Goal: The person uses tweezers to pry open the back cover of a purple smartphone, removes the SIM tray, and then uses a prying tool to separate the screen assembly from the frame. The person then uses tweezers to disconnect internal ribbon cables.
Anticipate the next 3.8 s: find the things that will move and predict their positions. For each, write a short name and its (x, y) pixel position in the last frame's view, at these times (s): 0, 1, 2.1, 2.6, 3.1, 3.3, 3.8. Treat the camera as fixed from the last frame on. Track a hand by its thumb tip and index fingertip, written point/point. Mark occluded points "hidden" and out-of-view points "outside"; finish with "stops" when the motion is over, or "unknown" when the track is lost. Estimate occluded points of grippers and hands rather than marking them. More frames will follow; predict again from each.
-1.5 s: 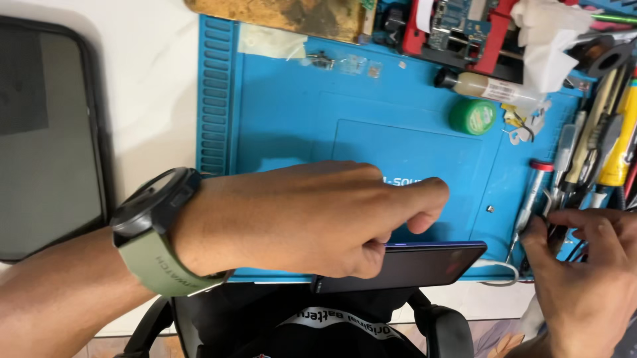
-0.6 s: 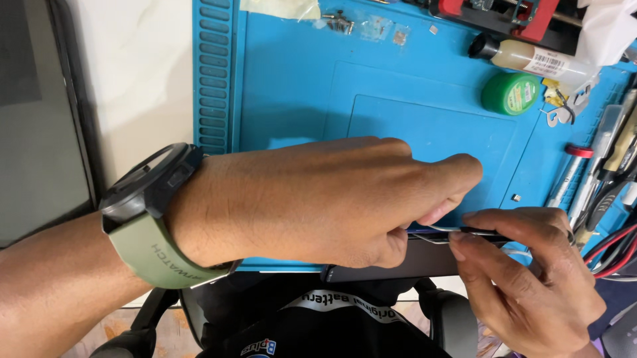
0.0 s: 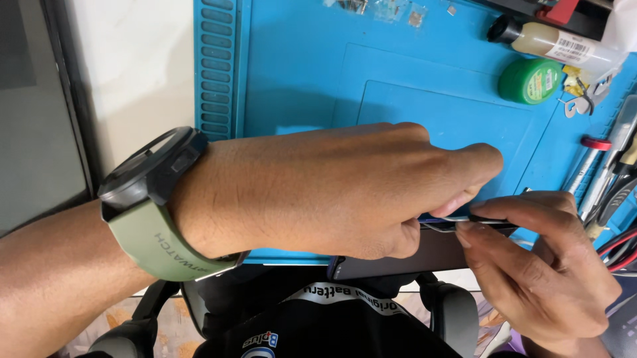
purple smartphone: (428, 252) (435, 246) (462, 247) (475, 254) (490, 262) (456, 247) (443, 245)
curved metal tweezers: (476, 224) (484, 223) (503, 226) (481, 257) (500, 250) (484, 240) (486, 246)
left hand: (386, 218)/(431, 205) (440, 240)/(441, 207) (426, 253)/(454, 225) outside/(463, 321) outside/(480, 336) (484, 357)/(481, 290) (443, 350)/(441, 297)
right hand: (468, 237)/(468, 229) (472, 237)/(482, 228) (462, 247)/(466, 231) (484, 309)/(470, 261) (500, 297)/(492, 254) (474, 297)/(470, 248) (489, 302)/(476, 247)

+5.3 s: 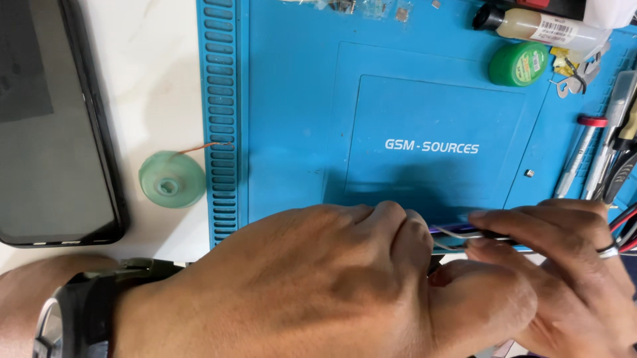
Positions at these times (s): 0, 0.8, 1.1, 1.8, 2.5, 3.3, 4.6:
purple smartphone: (440, 231) (439, 231) (439, 232) (440, 232) (437, 238) (433, 246) (431, 306)
curved metal tweezers: (483, 234) (479, 227) (479, 229) (478, 225) (482, 223) hidden (572, 150)
left hand: (421, 309)/(428, 274) (404, 308)/(414, 277) (403, 302)/(411, 273) (392, 300)/(403, 275) (381, 298)/(393, 275) (377, 259)/(397, 236) (419, 322)/(426, 302)
right hand: (500, 290)/(475, 242) (483, 283)/(470, 239) (485, 292)/(464, 239) (485, 283)/(469, 235) (465, 249)/(467, 235) (595, 265)/(605, 284) (440, 312)/(447, 284)

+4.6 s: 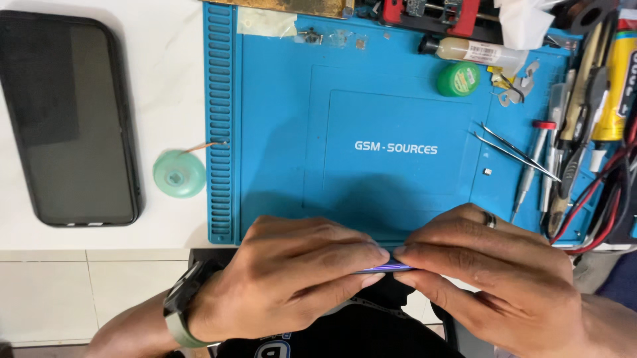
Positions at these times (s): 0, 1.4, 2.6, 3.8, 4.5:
purple smartphone: (388, 267) outside outside outside outside
left hand: (374, 274)/(379, 257) outside outside outside outside
right hand: (401, 279)/(404, 254) outside outside outside outside

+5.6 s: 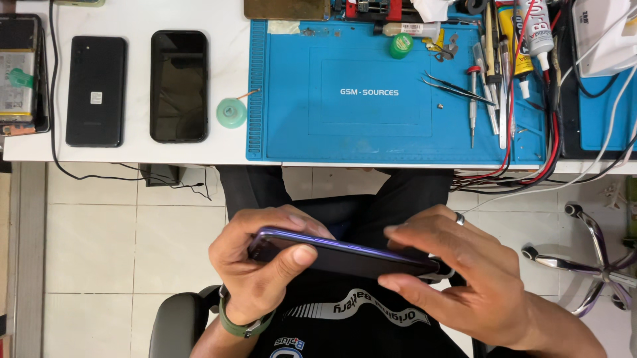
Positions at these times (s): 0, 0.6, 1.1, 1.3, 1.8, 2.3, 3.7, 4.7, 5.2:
purple smartphone: (343, 256) (337, 255) (325, 257) (314, 238) (313, 248) (323, 249) (321, 249) (300, 250) (287, 230)
white charging cable: (518, 193) (495, 191) (483, 193) (480, 195) (468, 189) (480, 199) (473, 197) (467, 203) (473, 207)
left hand: (309, 247)/(295, 227) (317, 248)/(308, 228) (316, 257)/(296, 208) (314, 237)/(311, 221) (327, 235)/(310, 229) (332, 233)/(319, 237) (332, 249)/(305, 231) (300, 240)/(289, 236) (293, 243)/(283, 210)
right hand: (385, 276)/(399, 232) (366, 270)/(382, 238) (366, 267)/(378, 249) (353, 257)/(358, 238) (353, 250)/(353, 247) (366, 251)/(367, 248) (346, 269)/(362, 245) (341, 274)/(352, 252) (351, 262)/(364, 249)

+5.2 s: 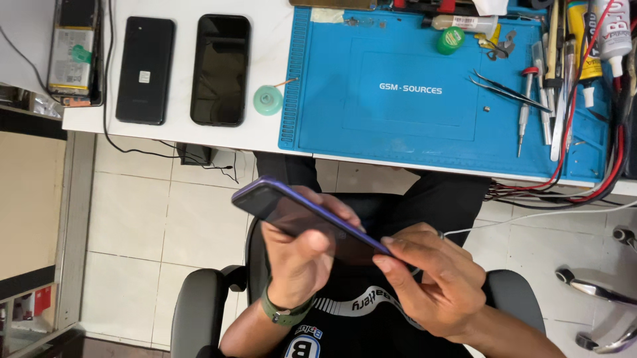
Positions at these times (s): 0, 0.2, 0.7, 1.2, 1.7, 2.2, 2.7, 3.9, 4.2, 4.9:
purple smartphone: (314, 221) (326, 225) (317, 231) (320, 235) (317, 215) (303, 215) (307, 213) (309, 199) (191, 156) (438, 274)
white charging cable: (518, 219) (516, 224) (529, 228) (556, 232) (506, 241) (486, 235) (494, 232) (529, 219) (550, 230) hidden
left hand: (319, 234)/(312, 201) (332, 233)/(328, 203) (344, 253)/(345, 227) (337, 248)/(344, 230) (255, 207)/(346, 178) (224, 190)/(325, 159) (229, 188)/(330, 149) (318, 201)/(338, 164) (198, 154)/(193, 106) (432, 302)/(433, 268)
right hand: (375, 260)/(390, 249) (372, 270)/(392, 251) (381, 289)/(374, 261) (390, 288)/(380, 264) (384, 266)/(387, 248) (366, 263)/(366, 245) (368, 262)/(367, 246) (357, 262)/(381, 288) (424, 284)/(432, 298) (461, 278)/(455, 255)

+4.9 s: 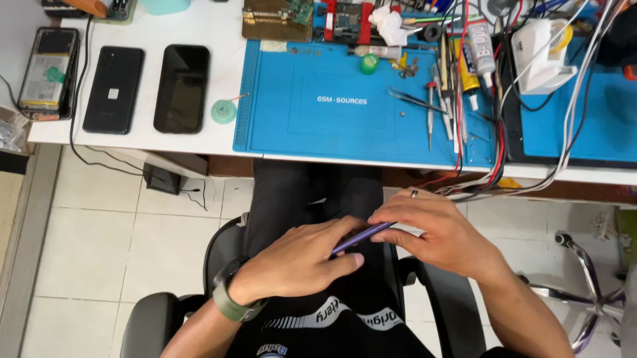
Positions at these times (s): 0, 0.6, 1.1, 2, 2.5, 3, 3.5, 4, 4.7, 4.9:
purple smartphone: (360, 237) (266, 97) (250, 89) (250, 90) (272, 99) (253, 92) (255, 56) (277, 71) (271, 70) (264, 66)
small metal SIM ejector pin: hidden hidden hidden hidden hidden hidden (406, 61) (341, 103) (315, 117) (306, 115)
left hand: (355, 258)/(361, 238) (269, 80)/(263, 78) (251, 74)/(243, 76) (251, 75)/(244, 76) (276, 86)/(266, 90) (255, 79)/(245, 84) (273, 44)/(242, 34) (303, 51)/(261, 44) (299, 52)/(246, 35) (298, 56)/(233, 32)
right hand: (377, 237)/(371, 218) (358, 111)/(355, 108) (409, 85)/(411, 85) (415, 88)/(412, 93) (414, 84)/(409, 82) (409, 87)/(409, 65) (410, 85)/(407, 59) (349, 109)/(343, 97) (322, 121)/(315, 113) (319, 118)/(310, 114)

